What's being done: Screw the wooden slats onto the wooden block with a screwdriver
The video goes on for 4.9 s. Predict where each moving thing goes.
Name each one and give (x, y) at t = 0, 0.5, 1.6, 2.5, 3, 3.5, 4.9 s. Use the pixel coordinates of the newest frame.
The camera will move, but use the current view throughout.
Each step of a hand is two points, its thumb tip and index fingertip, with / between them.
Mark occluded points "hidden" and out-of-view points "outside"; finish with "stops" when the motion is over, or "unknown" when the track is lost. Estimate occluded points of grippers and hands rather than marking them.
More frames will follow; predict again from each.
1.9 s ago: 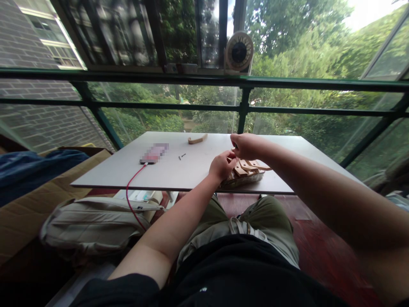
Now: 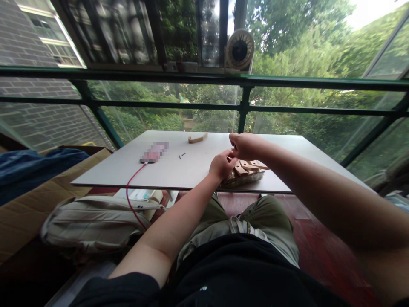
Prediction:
right hand: (234, 153)/(233, 146) (234, 153)/(234, 146) (234, 152)/(234, 146) (236, 149)/(245, 152) (241, 141)/(236, 138) (234, 139)/(245, 145) (234, 141)/(248, 144)

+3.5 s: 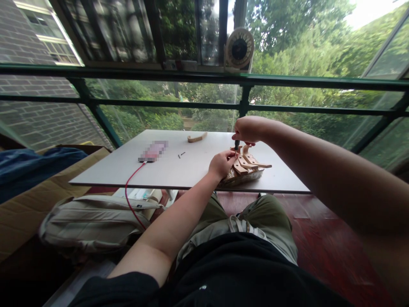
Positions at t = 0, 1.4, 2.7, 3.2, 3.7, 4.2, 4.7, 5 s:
right hand: (234, 138)/(245, 144) (234, 140)/(248, 143) (236, 147)/(243, 148) (232, 147)/(240, 144) (237, 150)/(235, 146) (234, 150)/(243, 150) (234, 149)/(237, 147) (233, 151)/(235, 140)

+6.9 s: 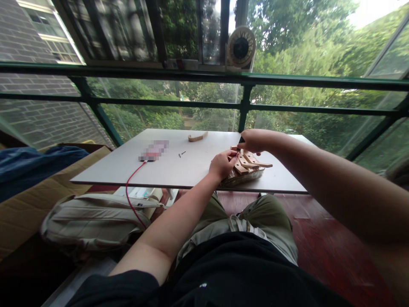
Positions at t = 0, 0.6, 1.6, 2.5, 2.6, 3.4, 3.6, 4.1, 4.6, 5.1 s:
short black screwdriver: (242, 141) (242, 140) (246, 141) (239, 140) (238, 140) (234, 147) stops
right hand: (237, 148)/(243, 147) (237, 148)/(243, 144) (241, 147)/(246, 144) (231, 146)/(239, 146) (231, 146)/(238, 145) (232, 145)/(235, 143) (230, 144)/(236, 143) (231, 143)/(238, 146) stops

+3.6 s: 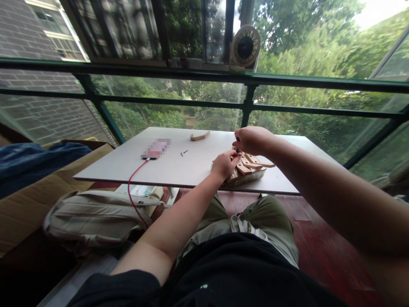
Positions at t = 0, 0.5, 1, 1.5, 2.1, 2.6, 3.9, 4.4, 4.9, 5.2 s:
right hand: (234, 145)/(240, 143) (234, 144)/(241, 146) (239, 154)/(239, 147) (237, 153)/(241, 148) (238, 153)/(239, 148) (236, 150)/(241, 147) (232, 149)/(236, 145) (234, 153)/(231, 143) (230, 147)/(225, 146) (231, 147)/(230, 144)

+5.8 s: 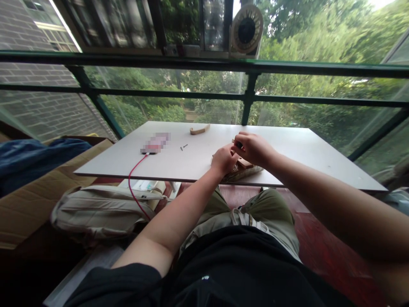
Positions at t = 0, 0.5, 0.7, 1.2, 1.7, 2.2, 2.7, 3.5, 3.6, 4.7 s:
short black screwdriver: (239, 145) (238, 138) (237, 135) (235, 138) (237, 134) (237, 130) (234, 133) (246, 126) (247, 123) (247, 106)
left hand: (238, 152)/(238, 151) (237, 151)/(237, 150) (238, 150)/(238, 149) (231, 151)/(238, 149) (231, 151)/(238, 149) (236, 151)/(239, 150) (239, 149)/(240, 149) (246, 141)/(246, 142) (247, 138)/(248, 139) (247, 121)/(249, 123)
right hand: (235, 148)/(236, 147) (232, 144)/(233, 137) (238, 140)/(231, 133) (238, 139)/(232, 137) (237, 134)/(233, 130) (231, 135)/(234, 132) (235, 133)/(233, 133) (248, 127)/(242, 124) (248, 124)/(243, 122) (252, 106)/(247, 104)

